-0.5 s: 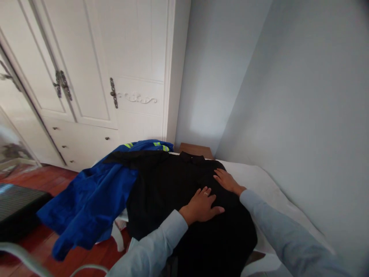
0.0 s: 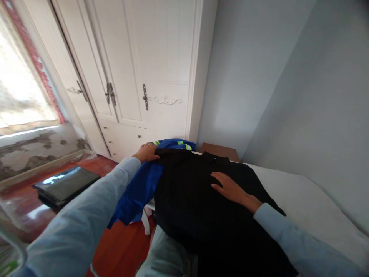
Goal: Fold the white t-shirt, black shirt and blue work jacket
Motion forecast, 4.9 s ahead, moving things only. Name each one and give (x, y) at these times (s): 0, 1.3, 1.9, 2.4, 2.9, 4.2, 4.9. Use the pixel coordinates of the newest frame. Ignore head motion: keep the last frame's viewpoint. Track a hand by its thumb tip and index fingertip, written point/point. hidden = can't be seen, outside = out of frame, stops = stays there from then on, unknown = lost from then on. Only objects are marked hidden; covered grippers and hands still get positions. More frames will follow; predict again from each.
black shirt: (206, 209) (217, 214) (212, 212) (207, 201) (219, 202) (220, 208) (217, 206)
left hand: (159, 157)/(159, 150) (189, 174)/(181, 169) (175, 168)/(174, 171) (177, 164)/(177, 164) (194, 178)/(190, 169) (204, 170)/(199, 162) (193, 172)/(188, 160)

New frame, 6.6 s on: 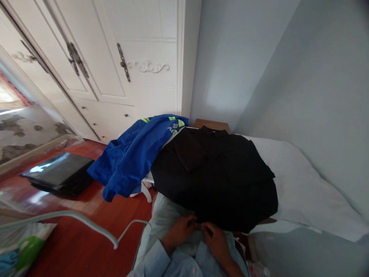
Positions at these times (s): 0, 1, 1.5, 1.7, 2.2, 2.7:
black shirt: (213, 178) (212, 179) (209, 177) (209, 177) (210, 182) (207, 190)
left hand: (196, 225)/(199, 221) (167, 200)/(161, 194) (163, 188)/(155, 181) (162, 190)/(159, 186) (169, 207)/(165, 207) (160, 230)/(161, 224)

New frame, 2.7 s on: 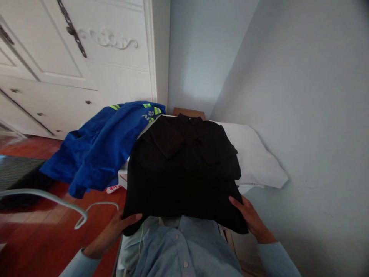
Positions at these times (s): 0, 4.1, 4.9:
black shirt: (184, 171) (189, 141) (190, 137)
right hand: (229, 196)/(226, 193) (218, 122)/(219, 124) (202, 119)/(201, 114)

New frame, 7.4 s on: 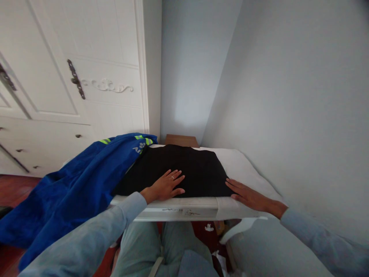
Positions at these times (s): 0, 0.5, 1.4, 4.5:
black shirt: (178, 171) (178, 171) (178, 171) (204, 180)
left hand: (183, 192)/(185, 178) (179, 200)/(181, 183) (128, 195)/(130, 191) (143, 158)/(142, 155)
right hand: (230, 197)/(224, 184) (228, 201)/(221, 186) (163, 202)/(159, 200) unknown

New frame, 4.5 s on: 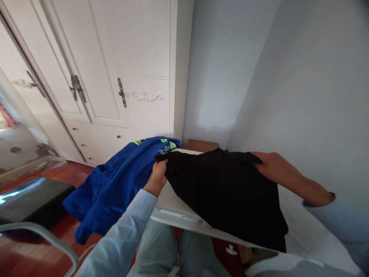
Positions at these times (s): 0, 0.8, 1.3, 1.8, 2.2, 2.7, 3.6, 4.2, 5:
black shirt: (231, 192) (302, 208) (290, 187) (279, 197) (280, 196) (273, 194) (276, 202) (259, 185) (259, 185)
left hand: (168, 160)/(168, 158) (222, 139)/(223, 135) (237, 129)/(238, 132) (233, 147)/(230, 144) (262, 190)/(257, 184) (285, 214)/(280, 211) (272, 242)/(260, 256) (275, 226)/(265, 201) (269, 224)/(265, 209)

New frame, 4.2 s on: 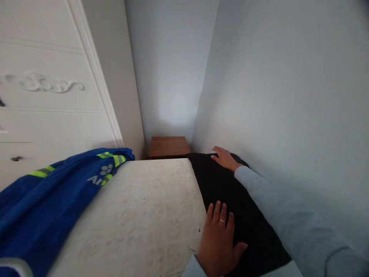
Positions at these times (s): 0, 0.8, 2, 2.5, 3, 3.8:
blue work jacket with reflective stripes: (43, 204) (43, 204) outside outside (165, 231) (151, 243)
left hand: (248, 249)/(234, 213) (240, 239)/(234, 220) outside outside outside (121, 263)/(119, 240)
right hand: (213, 156)/(212, 151) (218, 156)/(219, 158) (15, 234)/(63, 181) (108, 164)/(109, 159) (204, 165)/(202, 166) (201, 157)/(197, 155)

